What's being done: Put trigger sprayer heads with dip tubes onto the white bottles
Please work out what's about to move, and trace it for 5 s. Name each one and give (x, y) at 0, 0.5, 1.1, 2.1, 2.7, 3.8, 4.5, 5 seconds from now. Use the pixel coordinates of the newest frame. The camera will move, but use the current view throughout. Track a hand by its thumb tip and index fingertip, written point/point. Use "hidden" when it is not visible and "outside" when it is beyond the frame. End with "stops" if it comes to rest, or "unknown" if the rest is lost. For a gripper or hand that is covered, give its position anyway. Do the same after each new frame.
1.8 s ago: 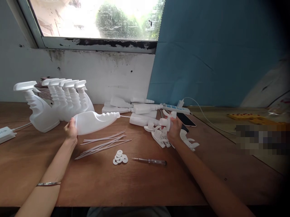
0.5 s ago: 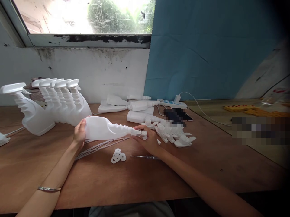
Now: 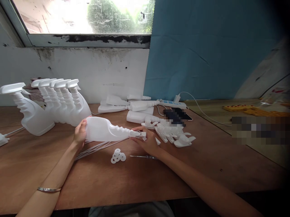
white plastic bottle: (104, 130) (104, 127) (106, 124) (110, 121) (104, 127) (107, 126) (106, 127) (104, 127)
left hand: (86, 120)/(90, 117) (85, 120)/(89, 121) (85, 121)/(85, 124) (89, 121)/(90, 122) (81, 119)/(89, 119) (99, 133)/(92, 118) (95, 127)/(88, 120) (92, 127)/(86, 120)
right hand: (132, 138)/(134, 132) (133, 136)/(136, 132) (135, 134)/(138, 129) (135, 134)/(138, 129) (133, 139)/(135, 133) (135, 134)/(137, 129) (134, 134)/(136, 129) (139, 124)/(134, 130)

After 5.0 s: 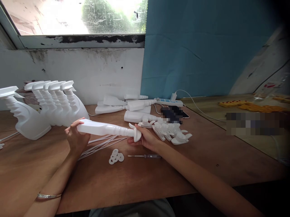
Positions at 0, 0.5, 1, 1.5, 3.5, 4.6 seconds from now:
white plastic bottle: (101, 128) (105, 125) (110, 125) (93, 123) (35, 124) (35, 124)
white trigger sprayer head with dip tube: (135, 133) (137, 127) (134, 108) (100, 99) (12, 95) (12, 95)
white trigger sprayer head: hidden hidden hidden (147, 135) (145, 137) (127, 138)
left hand: (88, 129)/(82, 122) (94, 130)/(88, 125) (104, 133)/(100, 130) (96, 129)/(90, 129) unknown
right hand: (136, 124)/(131, 130) (140, 120)/(131, 126) (124, 114)/(129, 106) (86, 113)/(100, 107) (145, 139)/(143, 133) (129, 141)/(126, 136)

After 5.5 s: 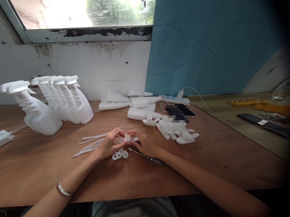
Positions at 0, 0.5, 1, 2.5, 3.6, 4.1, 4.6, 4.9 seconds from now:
white trigger sprayer head: (131, 139) (127, 143) (128, 142) (132, 140) (133, 141) (132, 140) (134, 133) (133, 132)
small white ring gasket: (127, 137) (127, 140) (127, 139) (128, 138) (128, 139) (128, 138) (132, 129) (132, 130)
thin white dip tube: hidden hidden hidden hidden hidden hidden (108, 147) (103, 138)
left hand: (127, 140)/(125, 138) (128, 145)/(126, 143) (127, 143)/(126, 143) (127, 142)/(129, 138) (127, 143)/(126, 141) (126, 142)/(127, 137) (110, 147)/(109, 147) (110, 135)/(108, 136)
right hand: (130, 142)/(128, 135) (132, 146)/(127, 143) (131, 143)/(128, 143) (131, 143)/(130, 135) (130, 144)/(130, 136) (130, 144)/(130, 136) (134, 135)/(135, 128) (134, 135)/(135, 128)

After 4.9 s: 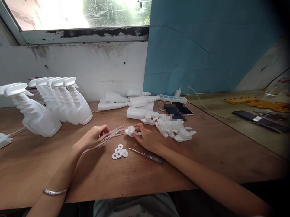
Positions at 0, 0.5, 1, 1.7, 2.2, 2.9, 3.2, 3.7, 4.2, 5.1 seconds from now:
white trigger sprayer head: (132, 131) (127, 137) (127, 138) (126, 138) (127, 138) (128, 138) (128, 138) (129, 137) (130, 134) (139, 124)
white plastic bottle: (140, 113) (140, 113) (140, 113) (140, 113) (140, 113) (140, 113) (140, 113) (140, 113) (139, 114) (95, 108)
small white ring gasket: (131, 129) (126, 134) (126, 135) (126, 136) hidden hidden hidden hidden hidden hidden
thin white dip tube: (102, 137) (99, 119) (97, 118) (97, 118) (97, 123) (108, 109) (112, 111) (115, 107) (123, 102) (116, 101)
left hand: (110, 134)/(107, 136) (102, 119)/(104, 118) (105, 121)/(107, 120) (106, 123)/(108, 120) (125, 134)/(126, 134) (125, 132)/(127, 133) (125, 133)/(127, 134) (128, 131)/(127, 131) (124, 119)/(131, 109) (81, 104)/(74, 104)
right hand: (133, 134)/(134, 127) (130, 140)/(126, 132) (129, 141)/(126, 133) (129, 140)/(125, 133) (129, 142)/(125, 134) (128, 142)/(126, 135) (128, 142)/(126, 135) (129, 142)/(129, 129) (132, 136)/(132, 129) (139, 128)/(139, 123)

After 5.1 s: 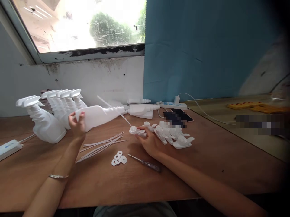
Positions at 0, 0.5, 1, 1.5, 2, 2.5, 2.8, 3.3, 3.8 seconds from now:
white trigger sprayer head: (137, 131) (137, 131) (138, 131) (138, 132) (137, 132) (135, 138) stops
white plastic bottle: (96, 116) (66, 120) (60, 123) (60, 124) (71, 128) (100, 134) (102, 134) (104, 135) (106, 136)
thin white dip tube: (115, 110) (115, 112) (115, 112) (113, 117) (116, 127) hidden hidden hidden hidden
left hand: (84, 113)/(78, 113) (44, 124)/(45, 128) (38, 125)/(39, 129) (38, 125)/(38, 130) (53, 123)/(51, 122) (83, 125)/(83, 125) (87, 126)/(87, 126) (90, 126)/(90, 127) (90, 127)/(91, 128)
right hand: (137, 134)/(137, 129) (137, 134)/(137, 129) (137, 133)/(137, 129) (138, 134)/(137, 130) (138, 135)/(135, 130) (133, 142)/(133, 135) (133, 141)/(134, 134) (131, 141)/(136, 131) (131, 145)/(137, 129)

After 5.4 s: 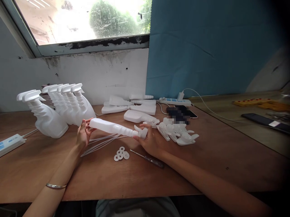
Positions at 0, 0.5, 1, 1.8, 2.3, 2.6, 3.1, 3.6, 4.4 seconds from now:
white trigger sprayer head: (141, 132) (140, 133) (141, 131) (152, 118) (137, 101) (133, 103) (129, 101) (60, 85) (43, 98)
white plastic bottle: (110, 127) (108, 128) (109, 126) (117, 126) (111, 125) (109, 126) (114, 127) (70, 118) (59, 124)
left hand: (85, 120)/(92, 120) (92, 122)/(91, 124) (93, 123)/(96, 119) (101, 126)/(104, 120) (102, 126)/(108, 126) (99, 125)/(108, 124) (116, 142)/(113, 124) (77, 127)/(70, 122) (71, 134)/(57, 133)
right hand: (136, 136)/(141, 127) (136, 137)/(139, 129) (136, 135)/(141, 128) (142, 132)/(143, 116) (121, 110)/(127, 106) (118, 111)/(125, 106) (119, 110)/(124, 103) (126, 123)/(127, 114) (144, 126)/(142, 123)

